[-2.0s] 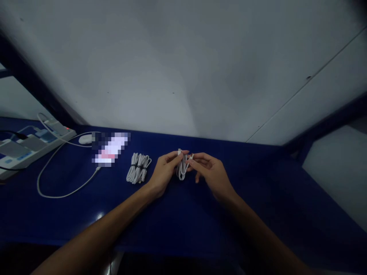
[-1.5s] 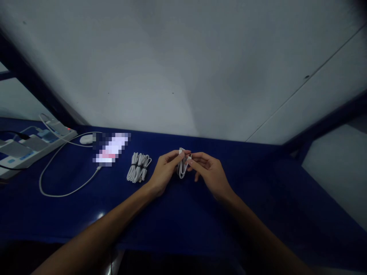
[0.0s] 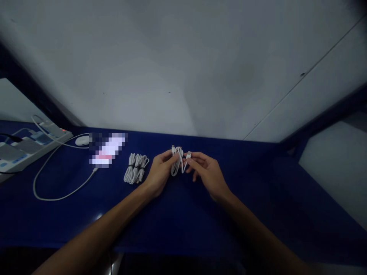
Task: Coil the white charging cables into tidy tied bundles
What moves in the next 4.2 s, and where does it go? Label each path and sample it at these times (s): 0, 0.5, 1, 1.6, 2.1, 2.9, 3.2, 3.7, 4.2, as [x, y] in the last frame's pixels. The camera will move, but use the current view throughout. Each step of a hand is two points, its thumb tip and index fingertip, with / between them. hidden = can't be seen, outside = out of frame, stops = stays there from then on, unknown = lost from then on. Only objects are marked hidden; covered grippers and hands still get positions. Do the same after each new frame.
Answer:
white charging cable: [178, 160] [180, 162] [182, 165] [181, 163] [183, 166] [185, 167] [184, 163] stops
left hand: [183, 153]/[185, 150] [181, 152]/[185, 151] [186, 158]/[188, 155] [185, 154]/[185, 152] [186, 155]/[188, 154] [188, 157]/[192, 154] [185, 153]/[188, 151] [183, 152]/[185, 148] [182, 152]/[190, 160]
right hand: [186, 159]/[185, 157] [183, 163]/[183, 158] [184, 163]/[183, 159] [184, 163]/[186, 160] [185, 164]/[190, 160] [189, 162]/[192, 154] [195, 156]/[194, 154] [189, 161]/[189, 156] [184, 166]/[184, 168]

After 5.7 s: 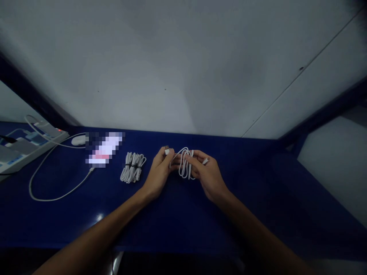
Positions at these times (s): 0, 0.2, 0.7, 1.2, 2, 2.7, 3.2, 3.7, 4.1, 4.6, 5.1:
left hand: [177, 150]/[175, 155] [184, 154]/[184, 152] [181, 150]/[186, 162] [187, 155]/[184, 164] [180, 150]/[183, 156] [183, 153]/[189, 157] [193, 167]/[192, 160] [188, 160]/[185, 155] [188, 159]/[183, 153] [185, 156]/[189, 150] [181, 153]/[190, 154]
right hand: [185, 155]/[184, 157] [186, 154]/[184, 158] [189, 152]/[186, 157] [186, 154]/[187, 159] [188, 152]/[189, 152] [187, 155]/[195, 162] [186, 154]/[195, 162] [194, 150]/[189, 142] [194, 149]/[191, 146] [190, 151]/[189, 155] [191, 151]/[191, 158]

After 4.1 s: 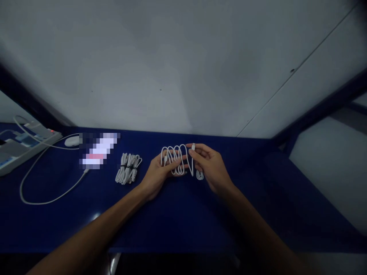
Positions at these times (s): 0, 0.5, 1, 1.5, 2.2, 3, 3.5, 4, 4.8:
left hand: [183, 160]/[179, 154] [181, 156]/[185, 151] [177, 154]/[186, 155] [178, 154]/[184, 154] [179, 155]/[178, 159] [176, 154]/[178, 155] [175, 151]/[173, 152] [176, 152]/[173, 151] [179, 156]/[178, 151]
right hand: [189, 150]/[187, 146] [185, 152]/[185, 156] [187, 152]/[187, 158] [187, 151]/[187, 157] [186, 153]/[183, 155] [190, 150]/[187, 154] [196, 146]/[194, 155] [198, 144]/[196, 152] [184, 153]/[178, 160]

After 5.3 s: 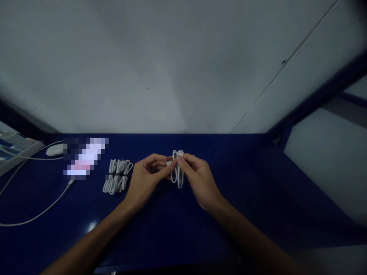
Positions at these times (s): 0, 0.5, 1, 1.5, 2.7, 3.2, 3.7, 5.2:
left hand: [178, 166]/[173, 162] [174, 163]/[173, 158] [177, 167]/[173, 163] [170, 161]/[168, 156] [172, 160]/[169, 158] [173, 164]/[168, 162] [173, 161]/[174, 158] [178, 170]/[169, 161]
right hand: [177, 156]/[172, 165] [182, 154]/[174, 158] [184, 154]/[175, 166] [185, 149]/[172, 158] [174, 161]/[175, 172] [173, 166]/[169, 171] [171, 164]/[173, 176] [180, 154]/[176, 163]

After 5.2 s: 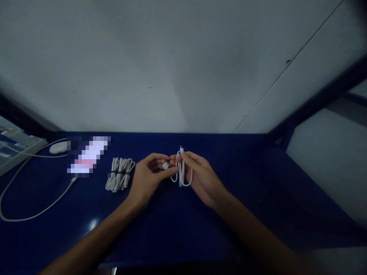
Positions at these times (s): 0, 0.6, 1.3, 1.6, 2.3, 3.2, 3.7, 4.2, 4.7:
left hand: [180, 169]/[171, 159] [180, 165]/[176, 157] [174, 161]/[173, 154] stops
right hand: [182, 153]/[178, 162] [182, 153]/[179, 165] [181, 156]/[175, 166] [181, 158]/[175, 164] stops

